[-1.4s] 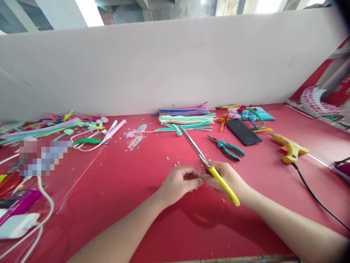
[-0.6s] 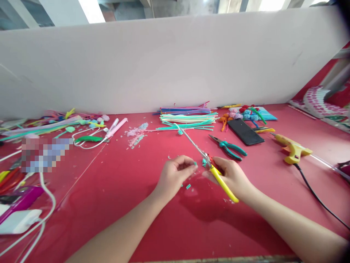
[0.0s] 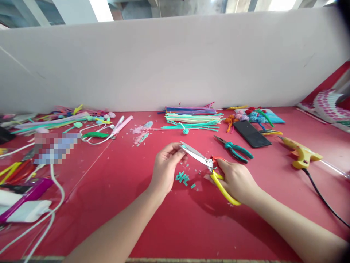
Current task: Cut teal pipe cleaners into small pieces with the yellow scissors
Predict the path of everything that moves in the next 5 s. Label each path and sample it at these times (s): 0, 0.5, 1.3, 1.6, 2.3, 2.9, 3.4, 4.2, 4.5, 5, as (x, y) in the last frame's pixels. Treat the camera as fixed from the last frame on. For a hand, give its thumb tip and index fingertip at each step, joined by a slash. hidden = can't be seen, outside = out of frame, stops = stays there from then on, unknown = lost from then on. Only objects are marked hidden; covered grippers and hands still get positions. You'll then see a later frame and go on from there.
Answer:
yellow-handled scissors: (211, 166) (211, 166) (211, 166) (211, 165) (219, 162) (213, 165) stops
short teal pipe cleaner piece: (182, 145) (182, 146) (182, 146) (183, 146) (209, 174) (189, 151) (182, 146) (183, 146) (182, 146) (191, 153)
left hand: (185, 152)/(184, 149) (184, 151)/(184, 148) (184, 151)/(185, 148) (184, 151)/(185, 149) (209, 174)/(209, 180) (190, 155)/(190, 154) (185, 152)/(185, 149) (185, 152)/(187, 149) (184, 151)/(186, 149) (192, 156)/(194, 156)

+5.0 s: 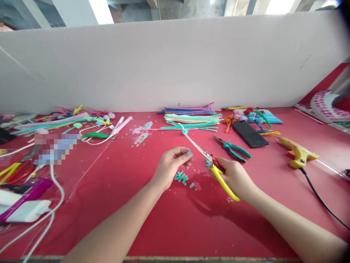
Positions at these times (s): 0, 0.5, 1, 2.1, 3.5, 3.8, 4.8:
yellow-handled scissors: (211, 163) (213, 165) (216, 161) (209, 164) (211, 166) (220, 159) (216, 163)
short teal pipe cleaner piece: (190, 153) (207, 174) (210, 172) (183, 146) (187, 150) (203, 165) (205, 168)
left hand: (191, 156)/(192, 156) (207, 177)/(210, 181) (193, 162)/(191, 170) (185, 152)/(186, 151) (189, 154)/(190, 154) (202, 166)/(205, 172) (206, 170)/(207, 175)

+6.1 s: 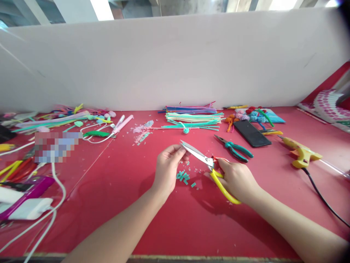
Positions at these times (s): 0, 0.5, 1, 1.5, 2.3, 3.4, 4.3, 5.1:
yellow-handled scissors: (211, 164) (212, 164) (222, 157) (221, 151) (213, 158) (212, 163) stops
short teal pipe cleaner piece: (184, 146) (185, 146) (207, 167) hidden hidden hidden hidden hidden
short teal pipe cleaner piece: (194, 185) (194, 185) (194, 185) (194, 185) (196, 184) (198, 158) (183, 146) (182, 146)
left hand: (184, 151)/(187, 152) (184, 151)/(186, 151) (205, 169)/(207, 173) (192, 159)/(191, 167) (191, 184)/(193, 188) (200, 162)/(199, 163) (183, 151)/(184, 150) (184, 151)/(185, 150)
right hand: (211, 174)/(220, 172) (212, 173)/(222, 173) (214, 168)/(213, 170) (223, 159)/(228, 164) (219, 166)/(220, 165) (212, 175)/(220, 175) stops

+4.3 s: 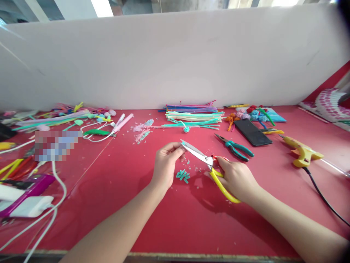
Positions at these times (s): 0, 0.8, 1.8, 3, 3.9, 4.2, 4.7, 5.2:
yellow-handled scissors: (211, 164) (211, 164) (217, 161) (210, 162) (211, 163) (212, 163) (224, 158) (218, 162)
short teal pipe cleaner piece: (183, 145) (183, 145) (210, 172) (184, 145) (183, 144) (184, 145) (208, 167) (207, 166)
left hand: (184, 150)/(185, 149) (184, 150)/(185, 149) (209, 173)/(211, 179) (184, 149)/(185, 147) (184, 149)/(185, 147) (185, 149)/(186, 147) (207, 168)/(209, 172) (207, 168)/(208, 171)

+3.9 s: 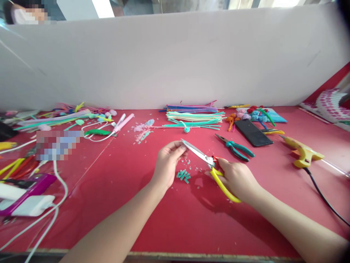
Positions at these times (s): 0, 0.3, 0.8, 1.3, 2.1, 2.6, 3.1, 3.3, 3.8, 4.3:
yellow-handled scissors: (211, 163) (212, 163) (224, 158) (219, 162) (211, 163) (211, 163) (211, 163) (212, 162) (225, 158) (224, 161)
short teal pipe cleaner piece: (184, 144) (185, 145) (209, 167) (207, 166) (185, 144) (184, 144) (184, 144) (185, 144) (204, 158) (211, 170)
left hand: (184, 149)/(186, 146) (186, 149)/(187, 147) (207, 168)/(210, 172) (208, 168)/(208, 171) (185, 150)/(185, 148) (185, 150)/(185, 147) (185, 149)/(186, 147) (185, 148)/(186, 147) (203, 160)/(206, 165) (211, 173)/(211, 177)
right hand: (213, 173)/(222, 172) (213, 171)/(222, 173) (215, 167)/(215, 168) (213, 171)/(217, 173) (211, 172)/(219, 169) (212, 172)/(221, 171) (211, 172)/(221, 172) (213, 170)/(223, 173) (215, 166)/(214, 167) (214, 171)/(218, 173)

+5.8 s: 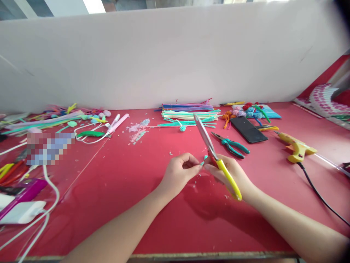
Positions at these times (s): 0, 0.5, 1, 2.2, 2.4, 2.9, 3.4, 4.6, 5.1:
yellow-handled scissors: (216, 157) (216, 159) (217, 158) (214, 161) (211, 161) (206, 162) stops
short teal pipe cleaner piece: (202, 164) (204, 167) (204, 168) (201, 162) (186, 149) (177, 143) (176, 145) (173, 145) (173, 144)
left hand: (202, 166)/(199, 169) (203, 169)/(201, 173) (205, 169)/(202, 172) (200, 166)/(199, 169) (187, 154)/(186, 154) (178, 150)/(178, 147) (177, 150)/(179, 148) (174, 149)/(175, 148) (174, 148)/(175, 148)
right hand: (208, 169)/(209, 170) (209, 171)/(209, 171) (209, 170)/(209, 169) (210, 169)/(211, 171) (209, 170)/(216, 169) stops

